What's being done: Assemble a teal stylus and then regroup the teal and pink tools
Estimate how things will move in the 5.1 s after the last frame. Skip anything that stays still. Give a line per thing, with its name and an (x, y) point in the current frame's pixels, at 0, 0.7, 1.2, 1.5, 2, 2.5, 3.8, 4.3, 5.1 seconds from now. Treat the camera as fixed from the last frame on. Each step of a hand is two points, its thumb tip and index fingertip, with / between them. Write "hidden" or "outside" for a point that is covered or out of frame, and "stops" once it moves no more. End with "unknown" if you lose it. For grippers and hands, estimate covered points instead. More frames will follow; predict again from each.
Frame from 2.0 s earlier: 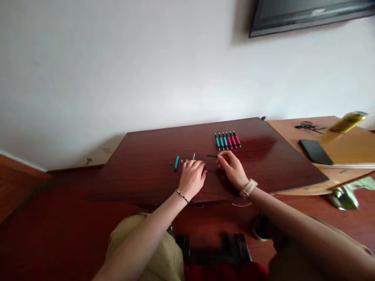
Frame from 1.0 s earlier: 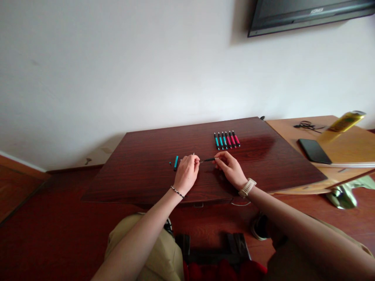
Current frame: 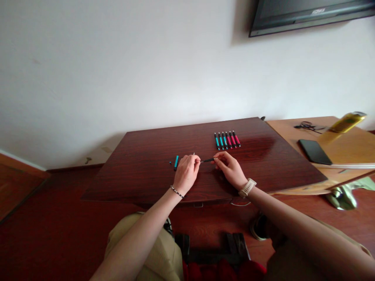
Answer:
black pen grip with silver tip: (209, 160) (205, 164) (206, 165) (208, 161) (209, 158) (212, 157) (216, 164) (211, 168) (210, 166)
thin white ink refill: (193, 154) (193, 154) (193, 154) (193, 154) (192, 160) (197, 165) (202, 168) stops
left hand: (198, 162)/(199, 164) (199, 160)/(199, 160) (200, 160)/(199, 161) (193, 162)/(194, 162) (190, 167)/(188, 168) (187, 166)/(188, 170) (192, 168)/(192, 172) (198, 169)/(198, 173) (200, 170)/(200, 173)
right hand: (215, 159)/(215, 158) (208, 171)/(206, 168) (207, 171)/(206, 170) (209, 168)/(207, 166) (212, 165)/(210, 160) (218, 162)/(214, 158) (223, 163)/(217, 161) (219, 168)/(211, 167) (217, 166)/(212, 162)

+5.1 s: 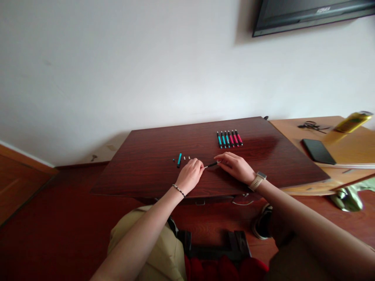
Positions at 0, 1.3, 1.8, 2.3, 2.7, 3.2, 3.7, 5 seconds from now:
black pen grip with silver tip: (213, 164) (211, 163) (212, 163) (212, 163) (212, 163) (213, 162) (214, 161) (203, 155)
left hand: (203, 168)/(202, 170) (206, 168)/(206, 171) (207, 169)/(206, 171) (208, 169)/(207, 171) (208, 170)/(207, 171) (208, 169)/(207, 171) (207, 170)/(207, 171) (206, 163)/(203, 162)

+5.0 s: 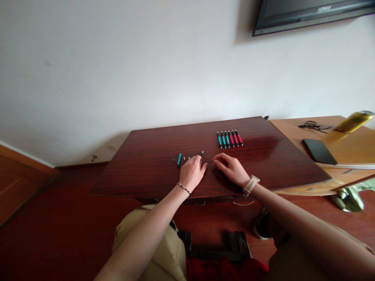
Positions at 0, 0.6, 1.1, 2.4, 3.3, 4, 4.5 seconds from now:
small white click cam: (189, 158) (189, 158) (189, 158) hidden hidden (203, 157) (210, 161)
left hand: (205, 164)/(203, 163) (184, 159)/(184, 157) (186, 154)/(187, 155) (189, 154)/(190, 157) (189, 154)/(190, 157) (204, 157)/(203, 158) (211, 161)/(211, 164)

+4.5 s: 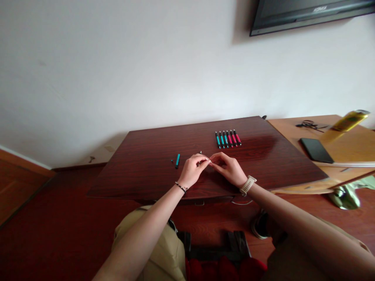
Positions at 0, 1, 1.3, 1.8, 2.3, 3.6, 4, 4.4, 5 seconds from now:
teal stylus barrel: (178, 161) (178, 161) (178, 161) (179, 159) (195, 159) (200, 157) (195, 154) stops
thin white ink refill: (199, 165) (199, 165) (199, 165) (199, 165) (199, 165) (199, 165) (201, 163) (206, 162) (209, 162)
left hand: (210, 161)/(210, 164) (206, 164)/(209, 167) (206, 165)/(210, 168) (180, 162)/(177, 163) (191, 163)/(190, 164) (199, 163)/(198, 162) (196, 160)/(195, 160) stops
right hand: (211, 165)/(211, 161) (211, 165)/(209, 163) (211, 165)/(209, 164) (212, 164)/(211, 163) (213, 162)/(212, 160) (210, 169)/(205, 152) (206, 178)/(196, 171) (210, 169)/(206, 171) (215, 162)/(212, 161)

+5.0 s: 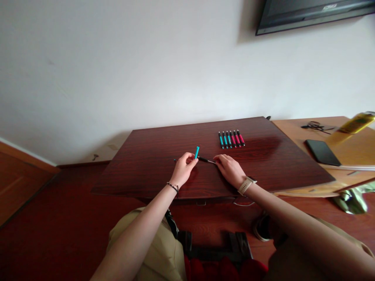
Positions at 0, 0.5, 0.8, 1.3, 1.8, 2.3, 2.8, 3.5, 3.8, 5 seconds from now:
black pen grip with silver tip: (203, 159) (210, 147) (223, 147) (228, 149) (217, 152) (217, 161) (217, 162) (217, 162) (214, 162) (214, 158)
teal stylus barrel: (197, 154) (199, 152) (203, 157) (208, 162) (205, 159) (205, 163) (204, 161) (204, 160) (201, 162) (204, 158)
thin white ink refill: (211, 162) (214, 154) (216, 158) (219, 155) hidden hidden hidden hidden hidden hidden
left hand: (198, 159)/(196, 159) (200, 159)/(198, 159) (202, 163)/(201, 161) (204, 167)/(205, 165) (202, 165)/(203, 163) (200, 165)/(203, 164) (199, 164)/(202, 162) (200, 162)/(202, 159) (203, 164)/(206, 162) (198, 157)/(200, 161)
right hand: (217, 162)/(214, 161) (216, 157)/(214, 155) (217, 156)/(218, 158) (219, 156)/(218, 155) (221, 155)/(220, 148) (223, 162)/(222, 159) (223, 162)/(221, 160) (221, 164)/(222, 161) (220, 165)/(219, 162) (220, 158)/(218, 158)

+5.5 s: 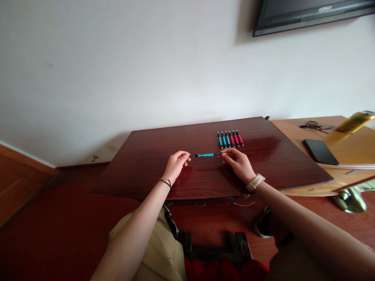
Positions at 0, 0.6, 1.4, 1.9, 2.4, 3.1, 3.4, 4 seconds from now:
small black stylus cap: (174, 160) (174, 160) (192, 158) (194, 158) (195, 161) (194, 159) stops
left hand: (189, 154)/(190, 156) (175, 162)/(178, 161) (193, 160)/(193, 158) (193, 161)/(194, 158) (193, 163)/(196, 160) (192, 161)/(194, 158) stops

